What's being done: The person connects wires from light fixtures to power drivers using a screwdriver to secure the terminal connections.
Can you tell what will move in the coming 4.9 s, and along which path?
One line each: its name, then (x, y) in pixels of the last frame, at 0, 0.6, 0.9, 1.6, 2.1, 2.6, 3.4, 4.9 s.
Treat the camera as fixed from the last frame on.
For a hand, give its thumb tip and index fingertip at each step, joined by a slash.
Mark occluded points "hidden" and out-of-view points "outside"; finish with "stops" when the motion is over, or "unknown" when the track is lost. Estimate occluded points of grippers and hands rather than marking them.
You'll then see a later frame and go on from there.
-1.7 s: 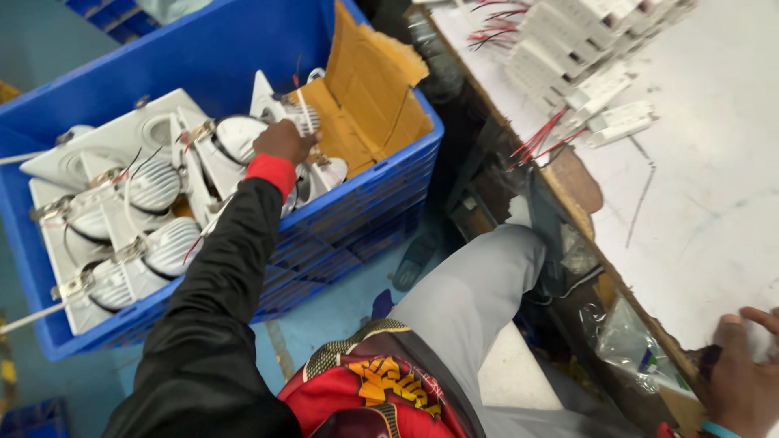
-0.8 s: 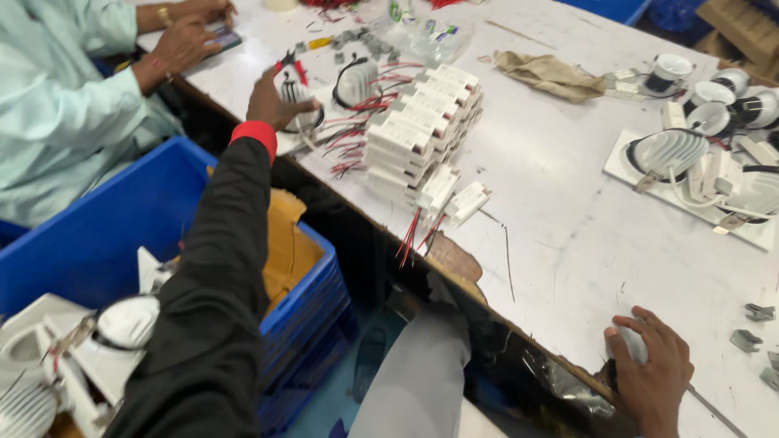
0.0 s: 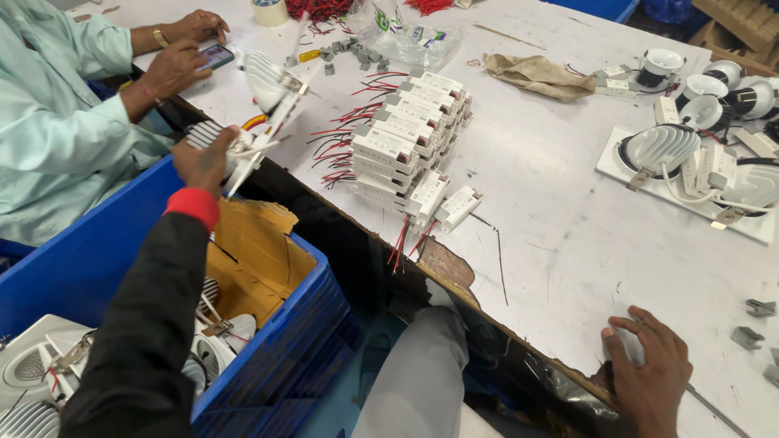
white twin downlight fixture: (252, 124) (466, 215) (594, 258) (585, 258) (602, 245) stops
white power driver with red and black leads: (458, 208) (458, 208) (458, 208) (458, 208) (458, 208) (458, 208) (458, 208) (724, 407)
left hand: (234, 129)/(219, 136) (391, 217)/(395, 212) (537, 244)/(526, 239) (570, 257)/(546, 213) (591, 313)/(596, 279) (626, 319)/(621, 313) (622, 326)/(618, 322) (626, 317)/(622, 316)
right hand: (608, 334)/(614, 324) (610, 332)/(616, 323) (616, 330)/(626, 321) (635, 335)/(642, 328) (630, 336)/(637, 329) (645, 340)/(656, 324) (639, 342)/(638, 341) (730, 428)/(755, 405)

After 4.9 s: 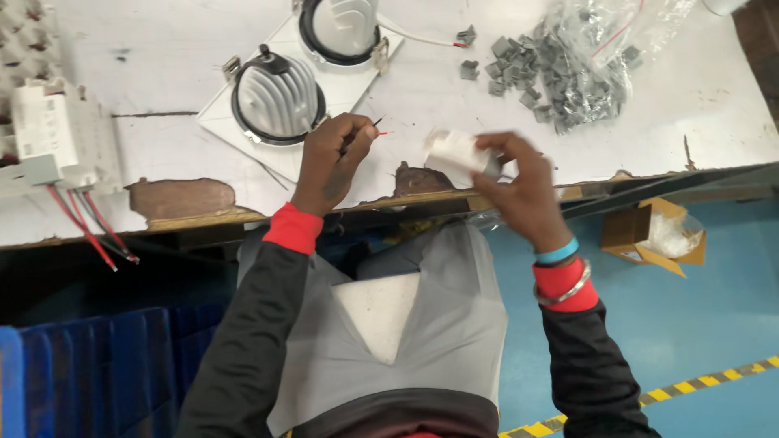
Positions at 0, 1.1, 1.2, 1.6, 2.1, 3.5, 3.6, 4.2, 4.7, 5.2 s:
white power driver with red and black leads: (463, 155) (422, 159) (422, 159) (425, 161) (424, 151) (417, 158) stops
thin metal screwdriver: (492, 146) (492, 146) (492, 146) (492, 146) (492, 146) (449, 86) (445, 86) (442, 90) (441, 84) (446, 84)
left hand: (370, 132)/(368, 133) (380, 145)/(374, 141) (379, 145)/(373, 142) (374, 144)/(370, 142) (379, 147)/(376, 143) (382, 150)/(378, 145) stops
right hand: (471, 169)/(475, 140) (398, 150)/(404, 150) (399, 150)/(404, 150) (425, 181)/(422, 143) (437, 155)/(432, 127) (512, 42)/(466, 99) (504, 41)/(462, 99) (492, 52)/(453, 109) (501, 40)/(459, 96) (510, 41)/(465, 101)

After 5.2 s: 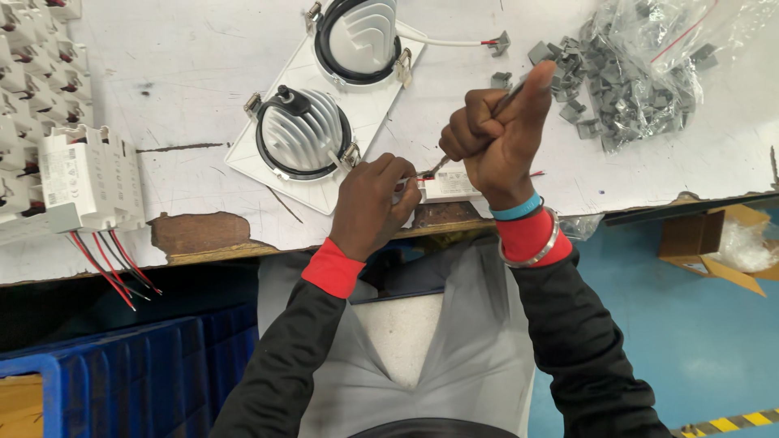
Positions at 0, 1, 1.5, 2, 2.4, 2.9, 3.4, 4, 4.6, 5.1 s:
white power driver with red and black leads: (453, 185) (453, 185) (453, 185) (453, 185) (453, 185) (453, 185) (452, 185) (457, 188) (451, 184) (439, 177)
thin metal screwdriver: (484, 122) (468, 135) (473, 134) (478, 134) (479, 133) (478, 143) (537, 129) (532, 176) stops
small grey terminal cap: hidden hidden hidden hidden hidden hidden hidden hidden (530, 119) (425, 177)
left hand: (415, 183)/(410, 178) (412, 167)/(407, 160) (405, 178)/(406, 168) (410, 185)/(412, 175) (413, 187)/(415, 177) (418, 184)/(425, 180) (407, 181)/(416, 177) (431, 206)/(425, 176) (428, 205)/(421, 166) (421, 192)/(413, 155)
right hand: (565, 80)/(506, 137) (520, 89)/(484, 137) (523, 88)/(487, 135) (530, 92)/(490, 138) (530, 94)/(488, 142) (545, 94)/(495, 142) (542, 108)/(515, 132) (490, 162)/(498, 155) (508, 121)/(518, 116) (421, 185)/(434, 166)

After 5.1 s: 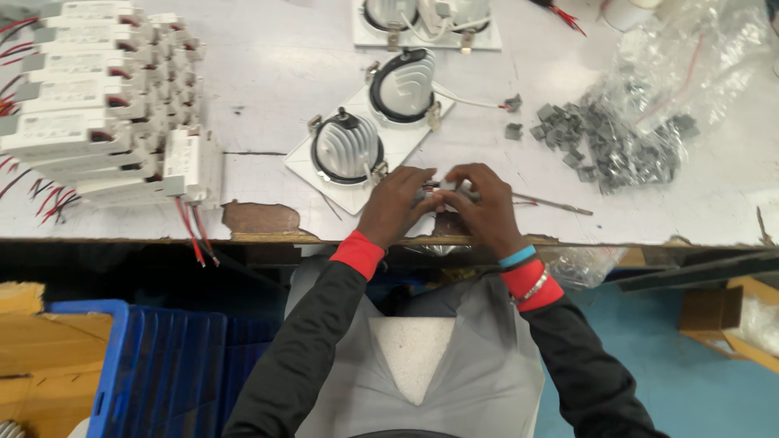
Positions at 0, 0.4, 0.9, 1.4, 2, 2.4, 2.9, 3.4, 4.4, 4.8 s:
white twin downlight fixture: (371, 125) (371, 125) (371, 125) (371, 125) (371, 125) (371, 125) (371, 125) (365, 124) (338, 120) (338, 120)
white power driver with red and black leads: (455, 191) (448, 189) (454, 191) (453, 196) (462, 195) (457, 191) (456, 195) (450, 192) (356, 179) (356, 179)
small grey terminal cap: (443, 186) (431, 183) (434, 183) (432, 184) (435, 189) (434, 193) (433, 198) (421, 190) (332, 171) (332, 171)
left hand: (440, 200)/(434, 170) (433, 199)/(431, 166) (437, 207)/(431, 166) (435, 207)/(428, 171) (437, 191)/(436, 175) (436, 201)/(436, 174) (432, 198)/(430, 185) (420, 186)/(419, 175) (441, 186)/(448, 179) (444, 182)/(441, 180)
right hand: (440, 192)/(451, 177) (433, 195)/(439, 180) (437, 190)/(439, 176) (443, 197)/(437, 182) (442, 207)/(453, 172) (435, 203)/(447, 176) (431, 204)/(446, 185) (443, 199)/(452, 167) (486, 176)/(481, 170) (458, 192)/(460, 174)

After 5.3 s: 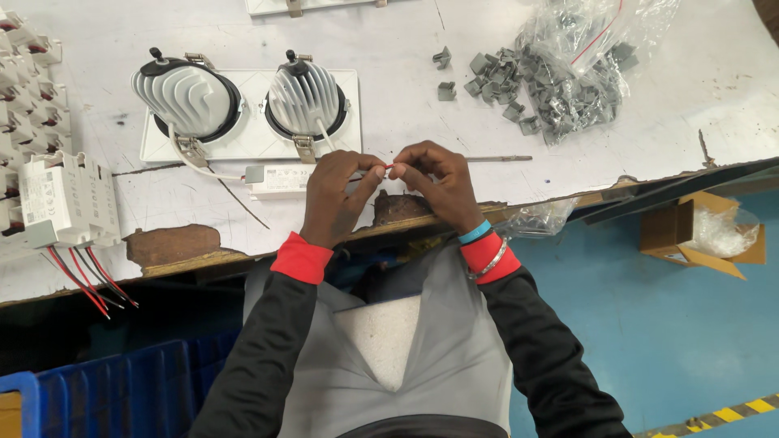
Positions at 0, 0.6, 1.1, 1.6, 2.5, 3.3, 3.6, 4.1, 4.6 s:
white power driver with red and black leads: (43, 203) (43, 203) (43, 203) (54, 191) (406, 155) (400, 161) stops
thin metal screwdriver: (475, 158) (475, 158) (475, 158) (475, 158) (475, 158) (512, 143) (468, 80) (412, 89) (402, 91)
left hand: (381, 170)/(378, 170) (375, 169)/(372, 163) (370, 169)/(366, 164) (383, 166)/(381, 163) (355, 162)/(352, 160) (358, 159)/(354, 158) stops
right hand: (401, 168)/(400, 161) (399, 166)/(399, 169) (422, 149)/(422, 150) (22, 248)/(53, 197) (438, 163)/(418, 135) (506, 141)/(495, 153) (551, 48)/(484, 110) (455, 51)/(430, 100) (435, 60)/(420, 111)

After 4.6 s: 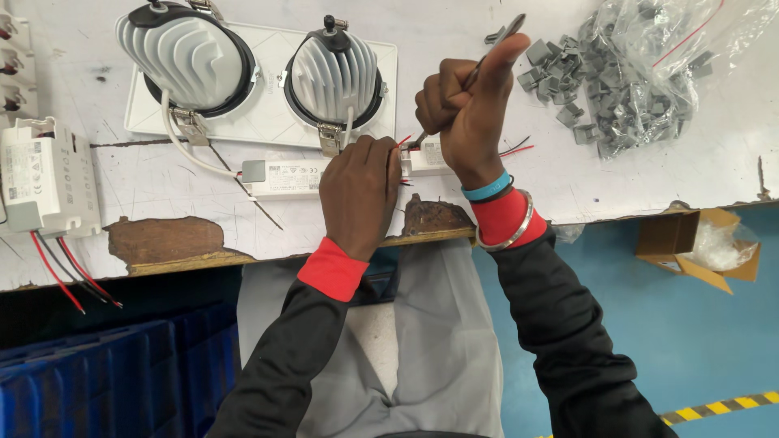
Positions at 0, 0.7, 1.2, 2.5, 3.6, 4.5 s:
white power driver with red and black leads: (432, 157) (432, 157) (432, 157) (432, 157) (432, 157) (453, 158)
thin metal screwdriver: (466, 83) (471, 78) (469, 82) (473, 98) (472, 93) (539, 114)
left hand: (396, 151)/(390, 149) (396, 149)/(389, 148) (400, 149)/(394, 152) (397, 156)/(401, 139) (406, 167)/(403, 159) (402, 171)/(401, 166)
right hand: (530, 57)/(479, 109) (541, 52)/(484, 105) (532, 53)/(479, 106) (538, 67)/(484, 117) (536, 67)/(482, 116) (567, 109)/(527, 144)

